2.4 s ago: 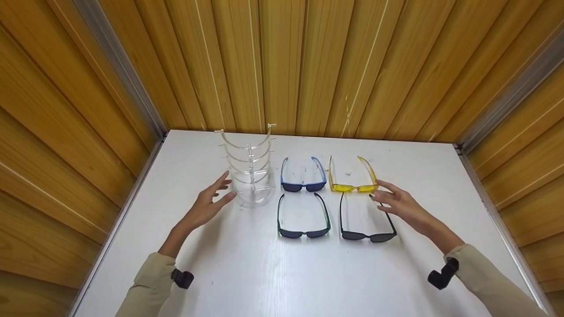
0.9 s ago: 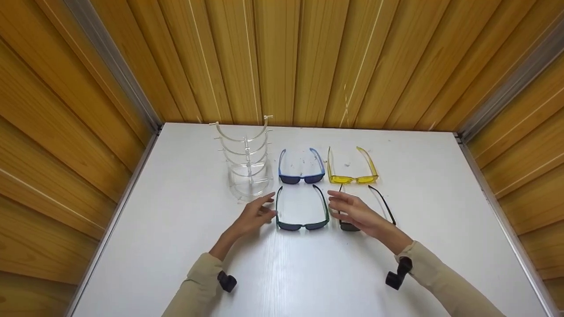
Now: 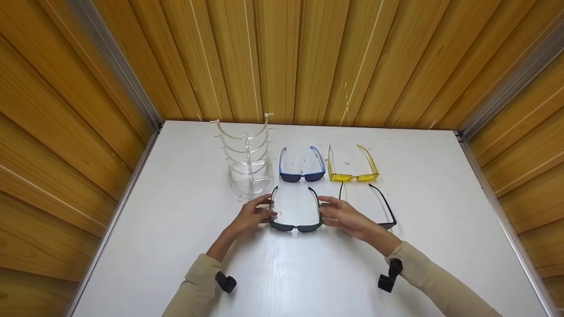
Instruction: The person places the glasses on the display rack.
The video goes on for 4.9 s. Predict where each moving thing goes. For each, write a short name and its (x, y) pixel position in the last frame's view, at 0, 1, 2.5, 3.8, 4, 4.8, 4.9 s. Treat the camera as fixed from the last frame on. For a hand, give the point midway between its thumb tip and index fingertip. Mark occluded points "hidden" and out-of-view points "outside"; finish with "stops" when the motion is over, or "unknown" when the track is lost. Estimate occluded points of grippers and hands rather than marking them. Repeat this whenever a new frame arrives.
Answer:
green-framed sunglasses: (296, 227) (283, 222) (262, 206) (255, 185) (254, 184) (252, 177) (251, 177)
left hand: (276, 207) (261, 208) (238, 196) (233, 181) (232, 180) (229, 174) (229, 174)
right hand: (324, 207) (312, 208) (291, 191) (282, 175) (282, 176) (278, 170) (278, 170)

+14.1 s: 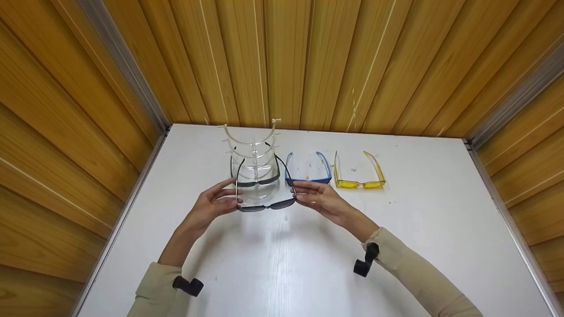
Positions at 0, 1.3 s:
black sunglasses: (267, 206) (256, 181)
left hand: (241, 193) (231, 175)
right hand: (301, 193) (287, 170)

